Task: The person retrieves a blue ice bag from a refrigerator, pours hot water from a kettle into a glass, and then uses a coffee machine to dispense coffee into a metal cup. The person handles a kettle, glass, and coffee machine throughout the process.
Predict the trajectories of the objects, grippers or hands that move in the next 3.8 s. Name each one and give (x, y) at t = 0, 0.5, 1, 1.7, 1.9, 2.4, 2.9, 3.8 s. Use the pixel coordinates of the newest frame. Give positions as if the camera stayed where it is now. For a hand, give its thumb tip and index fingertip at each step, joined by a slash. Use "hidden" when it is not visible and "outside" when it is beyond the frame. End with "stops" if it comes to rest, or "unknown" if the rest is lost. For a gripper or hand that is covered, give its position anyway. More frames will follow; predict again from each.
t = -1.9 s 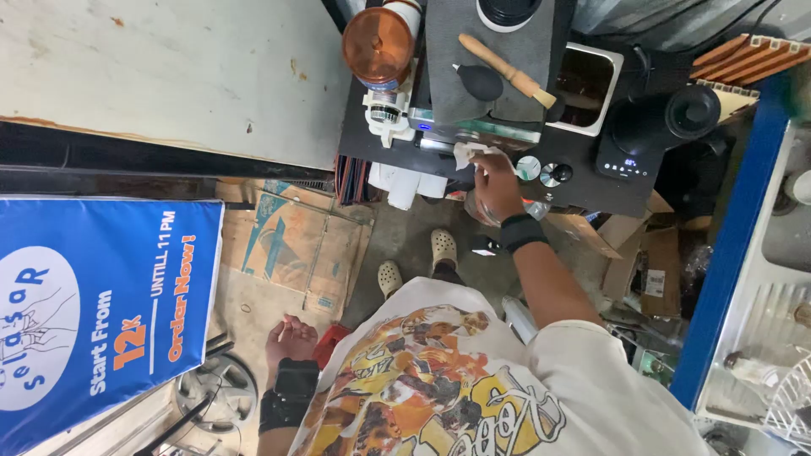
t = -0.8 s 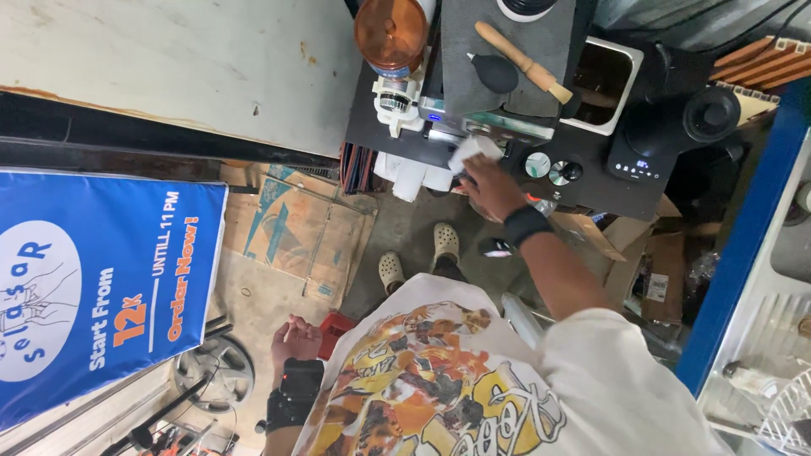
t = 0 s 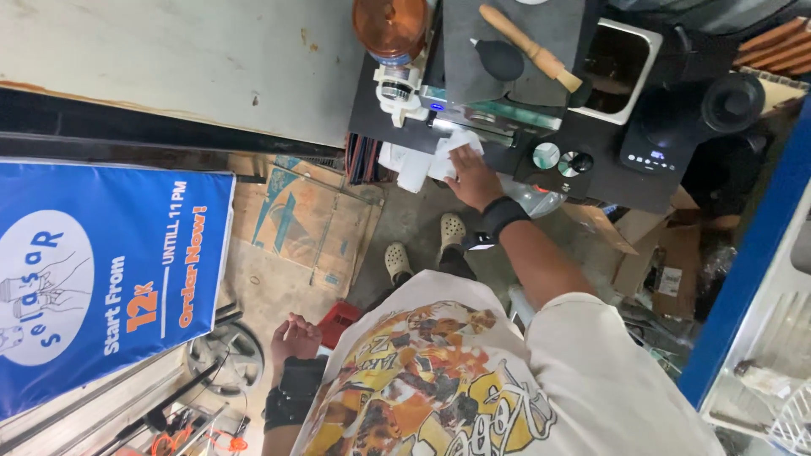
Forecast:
white tissue: (454, 149) (472, 154) (481, 155) (422, 257) (438, 280) (461, 327) outside hidden
left hand: (287, 321)/(291, 316) (288, 321)/(292, 315) (283, 314)/(287, 309) (388, 239)/(408, 229) (426, 268)/(437, 263) (445, 308)/(459, 303) (502, 371)/(508, 376) outside
right hand: (445, 179)/(450, 147) (450, 186)/(466, 156) (478, 169)/(473, 161) (438, 265)/(434, 250) (438, 299)/(440, 294) (462, 378)/(468, 362) outside outside

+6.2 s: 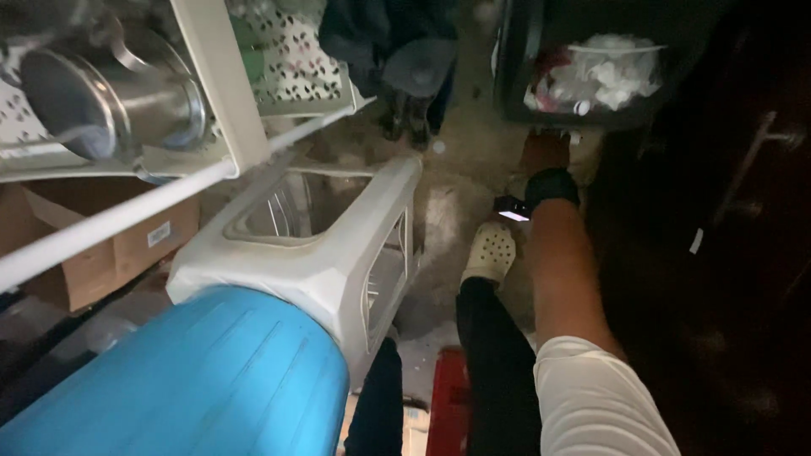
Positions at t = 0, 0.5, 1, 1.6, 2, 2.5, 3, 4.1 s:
white handheld milk frother: (573, 138) (499, 192) outside hidden hidden outside outside hidden
right hand: (524, 152)/(537, 129) (498, 209)/(503, 195) outside unknown

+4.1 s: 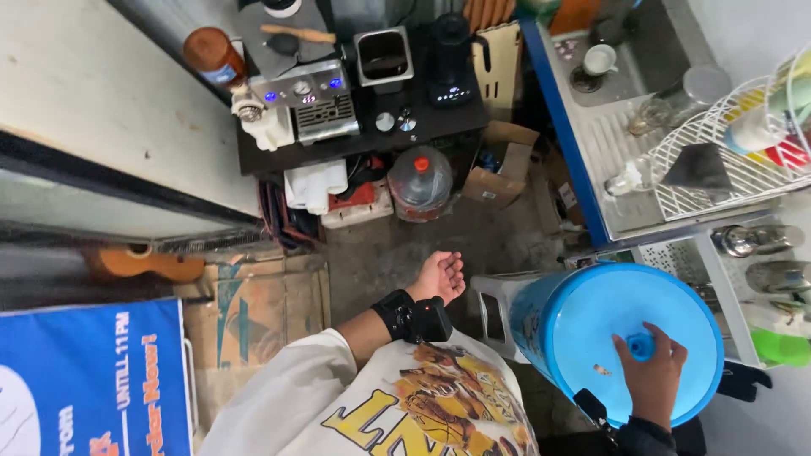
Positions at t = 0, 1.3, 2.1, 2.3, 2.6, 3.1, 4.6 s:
black-framed glass refrigerator door: (89, 209) (89, 209) (89, 209) (89, 209) (89, 209) (89, 209) (77, 183)
left hand: (450, 254)/(457, 258) (454, 318)/(474, 302) (218, 290)/(237, 264) (193, 276)/(205, 254) (110, 266)/(135, 244) outside outside/(2, 266)
right hand: (613, 344)/(648, 326) (464, 215)/(457, 213) (164, 235)/(158, 236) (129, 237)/(127, 239) (118, 218)/(113, 216) (99, 199)/(92, 200) (150, 249)/(140, 251)

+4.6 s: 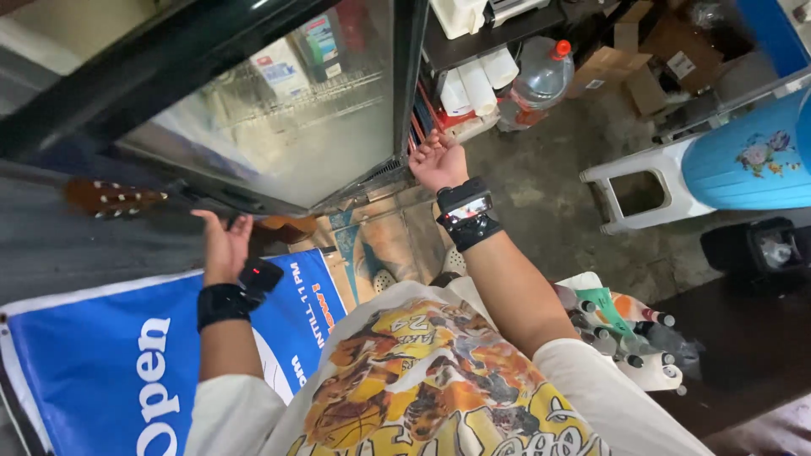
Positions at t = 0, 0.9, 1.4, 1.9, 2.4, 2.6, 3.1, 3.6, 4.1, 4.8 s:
black-framed glass refrigerator door: (260, 108) (468, 152) (508, 148) (387, 200) stops
blue plastic ice bag: hidden (365, 116) (365, 116) (365, 116) (365, 116) (365, 116) (365, 116) (363, 119) (347, 114) (271, 107)
left hand: (192, 212)/(228, 206) (269, 263)/(285, 256) (312, 243)/(320, 242) (329, 237)/(337, 236) (350, 199)/(362, 195) (356, 173)/(364, 172) (346, 133)/(347, 129) (371, 139)/(345, 116) (342, 125)/(334, 115) (283, 109)/(271, 109)
right hand: (437, 134)/(436, 134) (487, 252)/(468, 257) (630, 274)/(612, 265) (563, 272)/(552, 265) (465, 264)/(453, 259) (417, 218)/(407, 215) (389, 172)/(381, 171) (388, 165)/(384, 166) (401, 167)/(399, 168) (403, 166)/(401, 168)

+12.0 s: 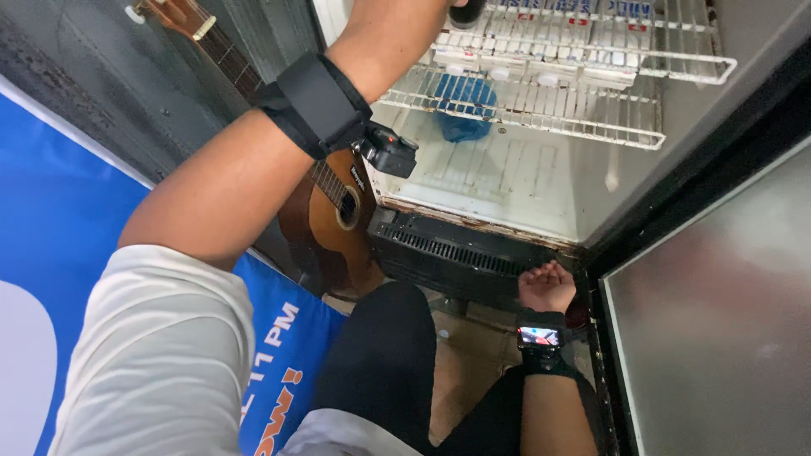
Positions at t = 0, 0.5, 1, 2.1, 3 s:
black-framed glass refrigerator door: (716, 317) (716, 317) (716, 317) hidden (742, 104)

